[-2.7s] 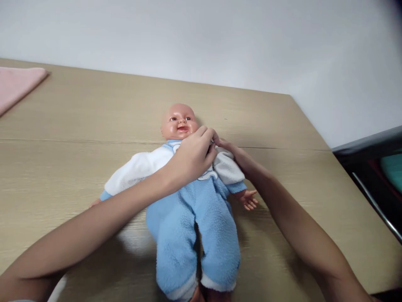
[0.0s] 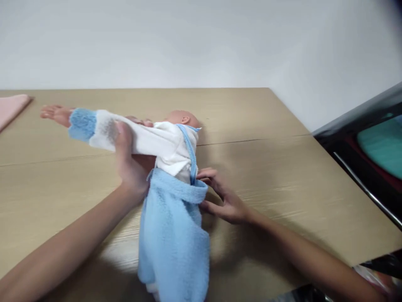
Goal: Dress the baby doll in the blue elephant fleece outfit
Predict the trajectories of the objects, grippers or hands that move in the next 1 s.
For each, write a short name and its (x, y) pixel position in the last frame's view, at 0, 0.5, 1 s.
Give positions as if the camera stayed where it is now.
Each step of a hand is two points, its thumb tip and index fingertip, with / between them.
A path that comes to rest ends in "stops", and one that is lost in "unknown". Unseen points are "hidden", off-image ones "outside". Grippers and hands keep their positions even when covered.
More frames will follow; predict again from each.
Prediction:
baby doll in blue and white fleece outfit: (174, 189) (145, 187) (143, 188)
right hand: (198, 206)/(196, 180) (169, 197)/(170, 177) (171, 174)/(177, 173)

